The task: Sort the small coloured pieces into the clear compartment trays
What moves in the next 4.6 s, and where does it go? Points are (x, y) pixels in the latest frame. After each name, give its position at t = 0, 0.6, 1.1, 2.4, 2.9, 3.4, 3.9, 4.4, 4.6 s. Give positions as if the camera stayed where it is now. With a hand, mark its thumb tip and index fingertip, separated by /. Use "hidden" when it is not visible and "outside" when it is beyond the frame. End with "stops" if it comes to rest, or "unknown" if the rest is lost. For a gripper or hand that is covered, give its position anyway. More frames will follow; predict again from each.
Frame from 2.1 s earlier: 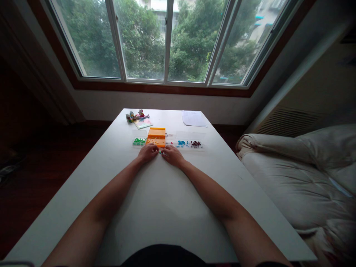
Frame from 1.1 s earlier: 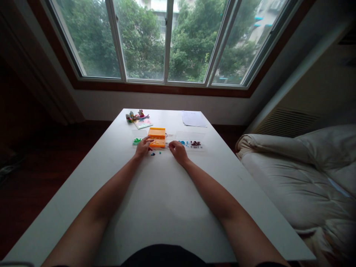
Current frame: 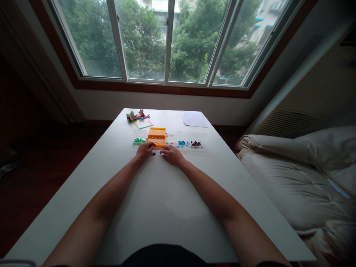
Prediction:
small green piece: (161, 154) (161, 154) hidden (142, 140) hidden hidden hidden hidden hidden
left hand: (153, 147)/(156, 147) (159, 151)/(161, 151) (161, 153)/(162, 154) (145, 140)/(146, 139) (156, 149)/(157, 150) (154, 144)/(155, 144) (163, 158)/(164, 157) (164, 159)/(165, 160) (160, 151)/(162, 151)
right hand: (164, 156)/(160, 154) (168, 152)/(168, 152) (181, 142)/(179, 141) (173, 148)/(171, 147) stops

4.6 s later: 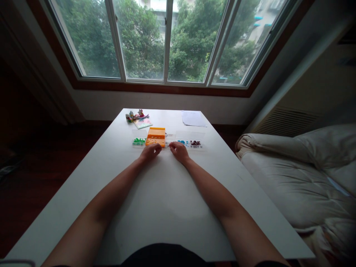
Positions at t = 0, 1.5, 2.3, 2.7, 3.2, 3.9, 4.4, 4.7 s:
left hand: (159, 151)/(161, 151) (153, 154)/(155, 154) (154, 154)/(155, 153) (157, 148)/(157, 148) (149, 138)/(149, 137) (152, 138)/(152, 138) (153, 141)/(152, 140) (152, 141)/(152, 140)
right hand: (171, 148)/(170, 148) (164, 155)/(163, 154) (196, 138)/(194, 137) (190, 139)/(187, 138) (174, 146)/(171, 145) stops

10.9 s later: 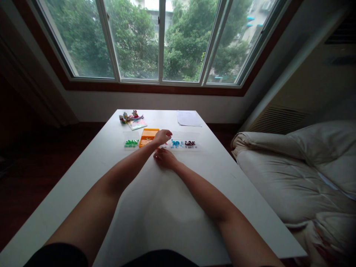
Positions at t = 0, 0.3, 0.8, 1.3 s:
left hand: (170, 138)/(171, 136) (167, 137)/(169, 136) (153, 159)/(154, 155) (157, 167)/(157, 154)
right hand: (156, 159)/(155, 159) (158, 156)/(157, 157) (158, 159)/(157, 156) (162, 167)/(161, 155)

